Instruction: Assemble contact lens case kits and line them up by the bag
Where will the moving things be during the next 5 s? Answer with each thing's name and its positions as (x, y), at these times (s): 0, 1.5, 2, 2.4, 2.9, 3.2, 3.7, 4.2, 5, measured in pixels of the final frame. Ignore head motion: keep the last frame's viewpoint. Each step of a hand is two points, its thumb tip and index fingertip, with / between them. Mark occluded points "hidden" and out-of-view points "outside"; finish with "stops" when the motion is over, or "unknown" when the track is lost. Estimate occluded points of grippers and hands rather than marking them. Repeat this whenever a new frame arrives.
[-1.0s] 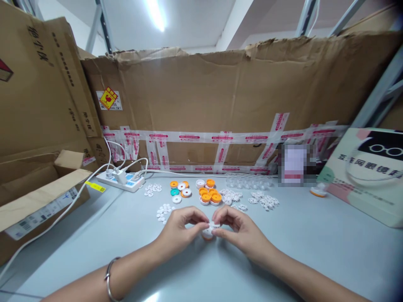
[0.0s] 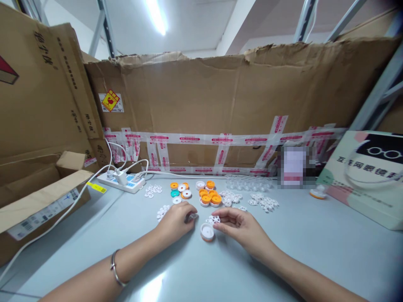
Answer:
small white basket cover: (193, 216) (207, 223) (209, 221) (210, 218) (206, 227) (210, 221) (205, 222) (204, 223) (208, 224)
left hand: (190, 220)/(198, 217) (205, 220)/(209, 226) (205, 226)/(217, 228) (209, 224)/(214, 225) (211, 229)/(218, 226) (209, 225)/(216, 222) (208, 225)/(214, 220) (209, 228)/(211, 207) (209, 229)/(210, 206)

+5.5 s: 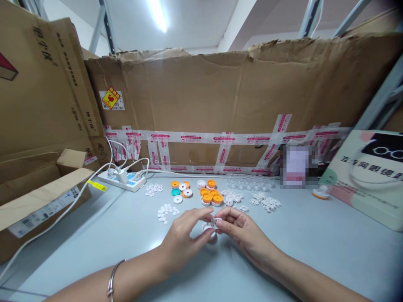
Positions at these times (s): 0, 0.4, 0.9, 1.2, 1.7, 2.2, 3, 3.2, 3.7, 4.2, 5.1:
white lens basket holder: (216, 222) (216, 222) (217, 217) (210, 224) (209, 227) (208, 228) (212, 220) (213, 216) (214, 216) (210, 210) (208, 206)
orange and white case lid: (210, 232) (210, 232) (210, 232) (208, 233) (208, 235) (207, 235) (210, 228) (211, 224) (213, 224) (209, 219) (206, 212)
left hand: (211, 229)/(215, 213) (212, 231)/(216, 216) (213, 243)/(209, 220) (211, 240)/(209, 231) (211, 240)/(209, 229) (210, 240)/(210, 229) (215, 239)/(212, 224) (219, 235)/(213, 221) (221, 235)/(214, 220) (215, 226)/(211, 214) (212, 219)/(210, 206)
right hand: (218, 220)/(217, 220) (218, 221)/(218, 220) (217, 220)/(210, 209) (211, 225)/(208, 224) (211, 229)/(208, 228) (211, 231)/(207, 230) (211, 224)/(210, 220) (212, 220)/(212, 216) (212, 221)/(213, 218) (275, 171)/(277, 169) (234, 178)/(231, 169)

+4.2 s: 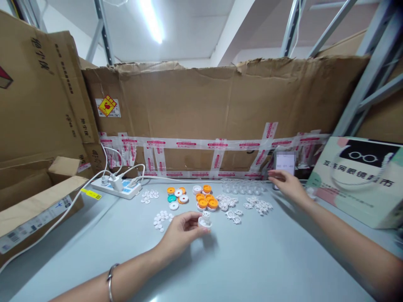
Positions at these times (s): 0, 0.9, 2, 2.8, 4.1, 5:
orange and white case lid: (205, 222) (202, 217) (203, 222) (202, 223) (204, 231) (201, 228)
clear plastic case cup: hidden (222, 182) (205, 210) (204, 211) (206, 215) (208, 216)
left hand: (211, 230)/(208, 219) (208, 223)/(206, 211) (207, 229)/(208, 217) (208, 229)/(205, 222) (206, 232)/(204, 228) (210, 235)/(204, 227)
right hand: (265, 175)/(267, 173) (227, 184)/(225, 175) (207, 218)/(201, 210) (205, 217)/(209, 212) (211, 218)/(209, 211) (209, 220)/(210, 213)

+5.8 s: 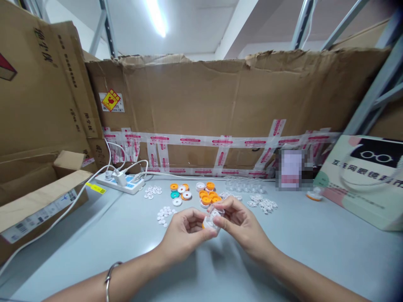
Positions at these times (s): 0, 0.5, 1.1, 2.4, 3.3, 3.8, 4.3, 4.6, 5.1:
left hand: (219, 232)/(212, 225) (219, 234)/(213, 224) (221, 232)/(214, 226) (218, 227)/(206, 222) stops

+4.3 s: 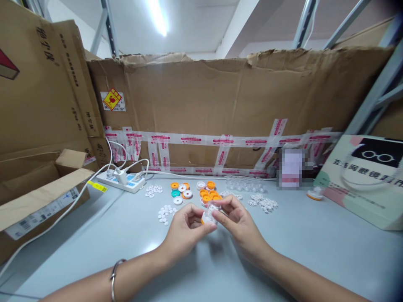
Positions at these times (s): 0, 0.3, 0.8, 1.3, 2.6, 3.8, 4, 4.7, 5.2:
orange and white case lid: (208, 220) (209, 221) (208, 220) (208, 220) (206, 218) (208, 217) (209, 215) (263, 176) (335, 204)
clear plastic case cup: (213, 210) (214, 210) (214, 210) (214, 210) (213, 210) (217, 210) (210, 202) (270, 172) (338, 197)
left hand: (219, 226)/(205, 219) (219, 226)/(206, 220) (218, 224)/(205, 218) (218, 224)/(206, 220) (216, 225)/(205, 218) (217, 225)/(209, 216) (209, 213)/(212, 209) (205, 209)/(206, 209) (211, 219)/(212, 217)
right hand: (214, 211)/(217, 207) (214, 212)/(217, 207) (214, 211)/(218, 207) (215, 212)/(220, 210) (213, 213)/(209, 203) (213, 214)/(212, 210) (214, 214)/(208, 204) (262, 178)/(266, 174) (328, 203)/(347, 204)

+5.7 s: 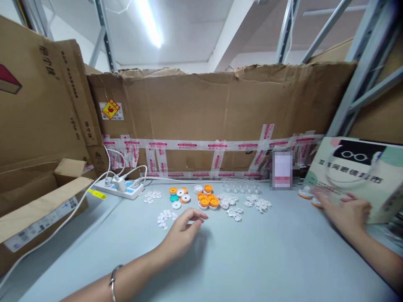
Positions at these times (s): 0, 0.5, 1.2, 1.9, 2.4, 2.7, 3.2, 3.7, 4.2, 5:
orange round cap: (173, 190) (173, 190) (173, 190) (173, 190) (173, 190) (173, 190) (173, 190) (175, 189) (204, 219) (209, 235)
left hand: (203, 221)/(207, 220) (169, 194)/(174, 195) (150, 200)/(153, 202) (211, 236)/(216, 240) (207, 234)/(213, 230) (158, 195)/(159, 200) (173, 192)/(176, 190) (178, 191)/(178, 188) (205, 223)/(208, 206) (184, 207)/(185, 205)
right hand: (312, 191)/(340, 188) (232, 215)/(239, 223) (225, 220)/(234, 233) (224, 223)/(234, 234) (222, 224)/(231, 237) (223, 223)/(231, 235) (224, 223)/(232, 235) (226, 222)/(233, 234) (225, 222)/(230, 234) (224, 223)/(228, 234)

